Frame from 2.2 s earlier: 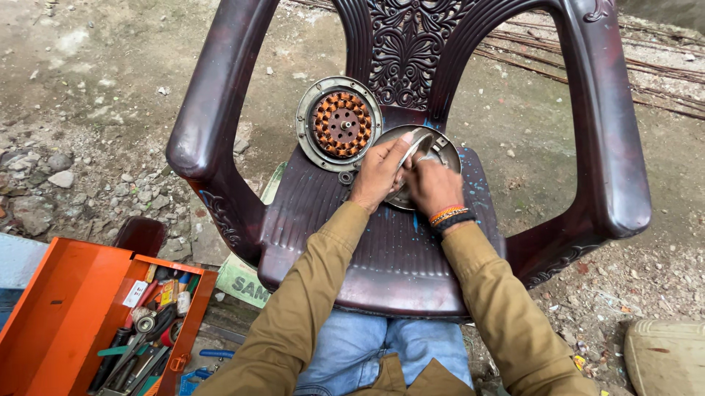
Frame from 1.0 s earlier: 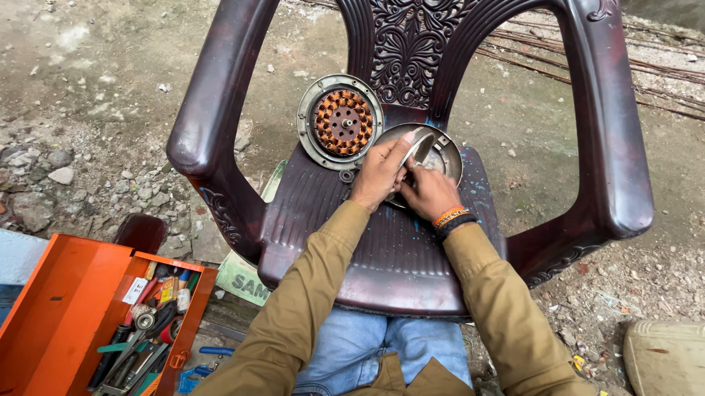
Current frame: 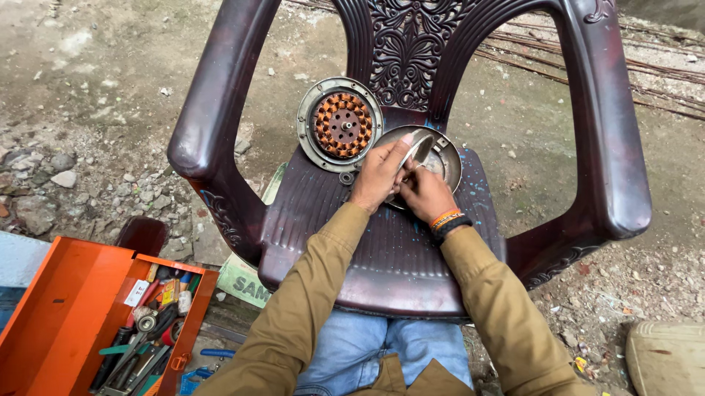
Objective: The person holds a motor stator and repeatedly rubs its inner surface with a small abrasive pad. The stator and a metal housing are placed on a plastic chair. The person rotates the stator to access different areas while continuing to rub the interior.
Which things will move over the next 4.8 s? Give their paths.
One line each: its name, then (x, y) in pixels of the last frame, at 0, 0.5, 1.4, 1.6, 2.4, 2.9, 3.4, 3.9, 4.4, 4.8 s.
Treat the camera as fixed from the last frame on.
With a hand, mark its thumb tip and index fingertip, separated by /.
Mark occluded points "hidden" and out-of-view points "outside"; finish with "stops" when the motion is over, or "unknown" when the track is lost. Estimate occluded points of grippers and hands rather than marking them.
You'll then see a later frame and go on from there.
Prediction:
right hand: (398, 183)/(405, 177) (408, 176)/(416, 170) (403, 181)/(409, 166) (410, 171)/(421, 167) (409, 177)/(420, 172) (398, 190)/(406, 180) (411, 169)/(423, 168) (406, 182)/(417, 174) (401, 188)/(411, 178) (407, 182)/(413, 176)

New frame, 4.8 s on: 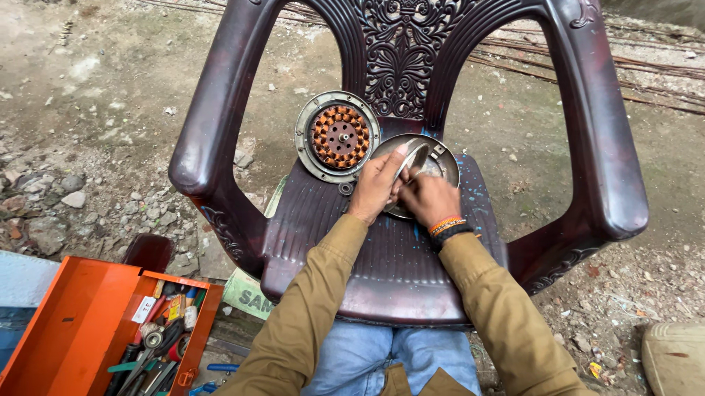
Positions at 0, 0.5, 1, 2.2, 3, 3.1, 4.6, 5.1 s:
right hand: (402, 188)/(408, 183) (405, 182)/(413, 177) (397, 196)/(401, 190) (406, 182)/(410, 176) (406, 179)/(414, 174) (394, 191)/(400, 181) (388, 194)/(394, 185) (406, 176)/(411, 172)

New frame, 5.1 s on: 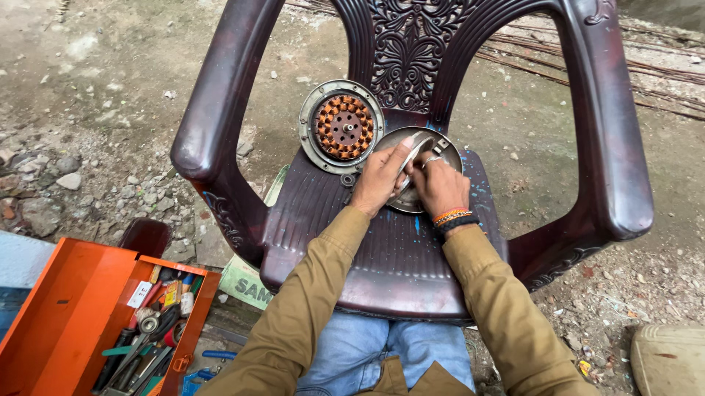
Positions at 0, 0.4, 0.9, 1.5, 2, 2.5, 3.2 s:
small abrasive pad: (419, 162) (419, 159) (412, 173) (419, 162) (410, 175) (420, 163) (418, 167)
right hand: (413, 171)/(418, 167) (415, 166)/(421, 163) (400, 185)/(409, 181) (415, 169)/(422, 165) (399, 184)/(407, 178) (415, 174)/(421, 169) (410, 179)/(416, 170)

